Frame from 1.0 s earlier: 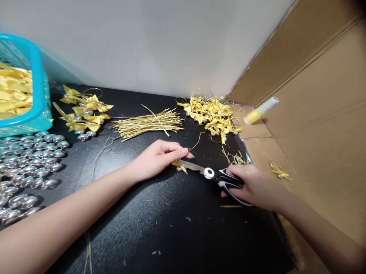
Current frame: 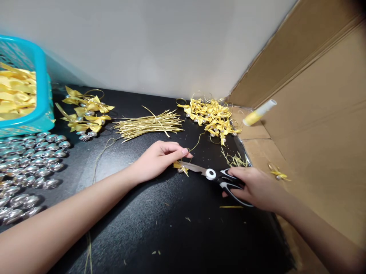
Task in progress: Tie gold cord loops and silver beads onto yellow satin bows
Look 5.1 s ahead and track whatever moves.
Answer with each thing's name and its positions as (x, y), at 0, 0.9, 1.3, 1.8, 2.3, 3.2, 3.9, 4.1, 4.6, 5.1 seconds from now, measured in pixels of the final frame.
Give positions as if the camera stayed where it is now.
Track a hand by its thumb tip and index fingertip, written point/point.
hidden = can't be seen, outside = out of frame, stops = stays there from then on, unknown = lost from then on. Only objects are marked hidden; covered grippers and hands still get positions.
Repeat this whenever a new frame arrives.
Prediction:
black and white scissors: (214, 176) (221, 183) (223, 187) (224, 187) (223, 186) (222, 185) (239, 166) (235, 163) (211, 165) (206, 164)
yellow satin bow with cord loop: (181, 168) (187, 167) (190, 168) (190, 167) (190, 168) (190, 167) (191, 167) (193, 164) (209, 188) (205, 195)
left hand: (189, 151)/(192, 160) (189, 172)/(191, 158) (190, 166)/(185, 158) (189, 168)/(184, 161) (190, 167)/(185, 162) (189, 167)/(183, 163) (189, 165)/(184, 159) (188, 164)/(185, 154) unknown
right hand: (226, 189)/(232, 188) (232, 199)/(237, 196) (234, 204)/(240, 202) (229, 207)/(239, 199) (230, 203)/(239, 200) (229, 201)/(238, 196) (240, 180)/(242, 179) (240, 178)/(240, 176) (223, 179)/(221, 168) (219, 177)/(216, 166)

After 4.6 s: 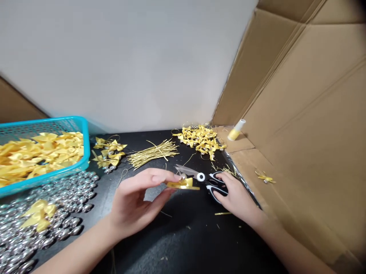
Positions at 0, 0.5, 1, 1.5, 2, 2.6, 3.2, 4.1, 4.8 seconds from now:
yellow satin bow with cord loop: (182, 183) (179, 186) (175, 185) (168, 186) (163, 186) (164, 182) (163, 182) hidden (193, 127)
pink thread snips: hidden hidden hidden hidden hidden hidden (343, 234) (343, 234) (252, 191)
left hand: (167, 192)/(162, 182) (168, 193)/(161, 176) (170, 183)/(159, 166) (157, 194)/(148, 180) (163, 187)/(163, 190) (156, 186)/(160, 187) (156, 191)/(159, 192) unknown
right hand: (216, 189)/(214, 180) (213, 188)/(208, 179) (214, 185)/(208, 177) (168, 185)/(171, 181) (171, 183)/(166, 186) (176, 182)/(178, 185) (171, 182)/(176, 188) (185, 184)/(181, 177) (248, 194)/(249, 188)

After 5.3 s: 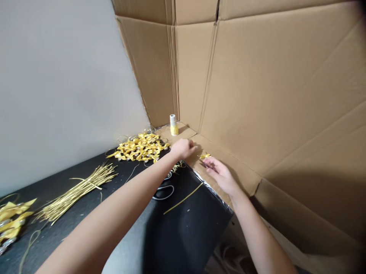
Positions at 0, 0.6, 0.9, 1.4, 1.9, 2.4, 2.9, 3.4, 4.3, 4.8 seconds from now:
yellow satin bow with cord loop: (205, 156) (206, 156) (203, 156) (133, 194) (99, 242) (76, 226) (88, 259) (89, 261) (81, 265) (84, 268)
pink thread snips: (206, 165) (228, 155) (227, 154) (132, 157) (61, 218) (39, 194) (86, 228) (103, 225) (101, 243) (102, 251)
left hand: (197, 149)/(194, 152) (198, 158)/(197, 159) (192, 148)/(191, 151) (116, 168)/(116, 173) (92, 233)/(101, 216) (105, 234)/(113, 246) (70, 263)/outside (89, 259)/outside (84, 256)/outside (89, 254)/outside
right hand: (204, 169)/(204, 164) (219, 156)/(220, 157) (214, 155)/(222, 160) (131, 168)/(146, 168) (85, 232)/(113, 207) (54, 215)/(89, 194) (99, 209)/(119, 217) (112, 215)/(115, 227) (115, 242)/(126, 230) (112, 254)/(127, 241)

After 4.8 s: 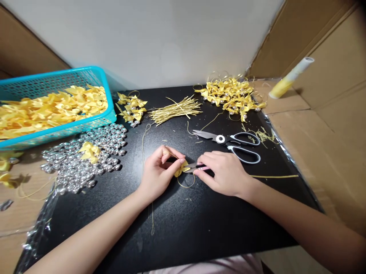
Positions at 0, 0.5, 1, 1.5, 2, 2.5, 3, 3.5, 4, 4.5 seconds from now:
yellow satin bow with cord loop: (182, 168) (178, 170) (178, 169) (180, 170) (180, 171) (181, 171) (181, 170) (180, 174) (179, 179) (179, 179)
pink thread snips: (197, 167) (196, 167) (196, 167) (194, 167) (194, 168) (194, 167) (195, 166) (194, 165) (209, 156) (219, 154)
gold cord offcut: hidden hidden hidden hidden hidden hidden hidden hidden (164, 148) (167, 136)
left hand: (181, 160)/(163, 166) (184, 160)/(165, 163) (184, 158)/(165, 162) (185, 159)/(166, 163) (185, 159)/(166, 163) (186, 159)/(167, 164) (186, 159)/(167, 164) (186, 160)/(166, 164) (182, 155)/(161, 158) (163, 137)/(164, 148)
right hand: (194, 171)/(201, 169) (193, 171)/(199, 170) (193, 172)/(198, 171) (193, 168)/(198, 172) (192, 168)/(200, 172) (193, 166)/(202, 174) (193, 165)/(206, 175) (193, 165)/(207, 174) (201, 160)/(207, 164) (203, 162)/(220, 166)

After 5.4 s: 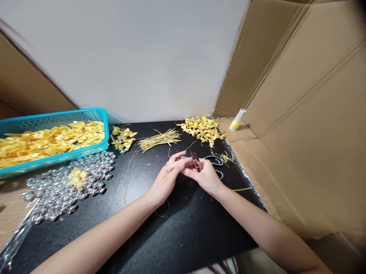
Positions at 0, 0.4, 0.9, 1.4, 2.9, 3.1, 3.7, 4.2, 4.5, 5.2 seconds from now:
yellow satin bow with cord loop: (159, 197) (159, 197) (159, 197) (159, 197) (180, 202) (177, 173) (170, 164) (168, 161) (168, 165) (204, 129)
pink thread snips: (196, 161) (194, 161) (254, 134) (245, 147) (194, 180) (193, 171) (186, 185) (189, 160) (188, 159) (206, 127)
gold cord offcut: (182, 165) (178, 162) (235, 137) (241, 141) (261, 164) stops
left hand: (185, 162)/(195, 162) (165, 152)/(174, 150) unknown
right hand: (179, 172)/(182, 170) (182, 175)/(187, 176) (236, 139)/(239, 141) (237, 147)/(242, 147) (181, 182)/(185, 189) (184, 176)/(186, 178) (178, 168)/(175, 168) (171, 165)/(181, 171) (170, 167)/(179, 171) (200, 129)/(206, 133)

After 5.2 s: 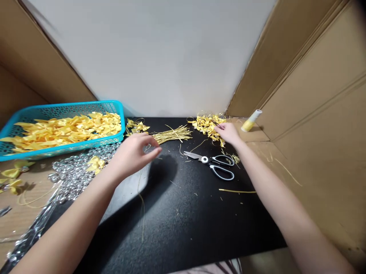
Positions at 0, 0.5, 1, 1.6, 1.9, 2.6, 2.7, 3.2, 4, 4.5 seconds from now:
pink thread snips: (218, 126) (197, 154) (190, 173) (195, 165) (199, 166) stops
sewing needle: (174, 183) (174, 183) (174, 183) (174, 183) (174, 183) (174, 186) (176, 185) (180, 178) (186, 172) (162, 144)
left hand: (162, 152)/(158, 153) (173, 186)/(175, 187) (162, 178)/(163, 178) (141, 163)/(137, 165) (143, 160)/(138, 161) (172, 189)/(172, 185) (174, 187)/(173, 186) (174, 182)/(172, 178) (180, 172)/(180, 177) (158, 146)/(156, 151)
right hand: (212, 127)/(219, 131) (230, 151)/(225, 151) (187, 176)/(188, 173) (193, 168)/(194, 167) (182, 184)/(183, 183) (182, 180)/(184, 183) (183, 180)/(183, 183) (184, 175)/(187, 177) (189, 170)/(189, 172) (196, 168)/(192, 160)

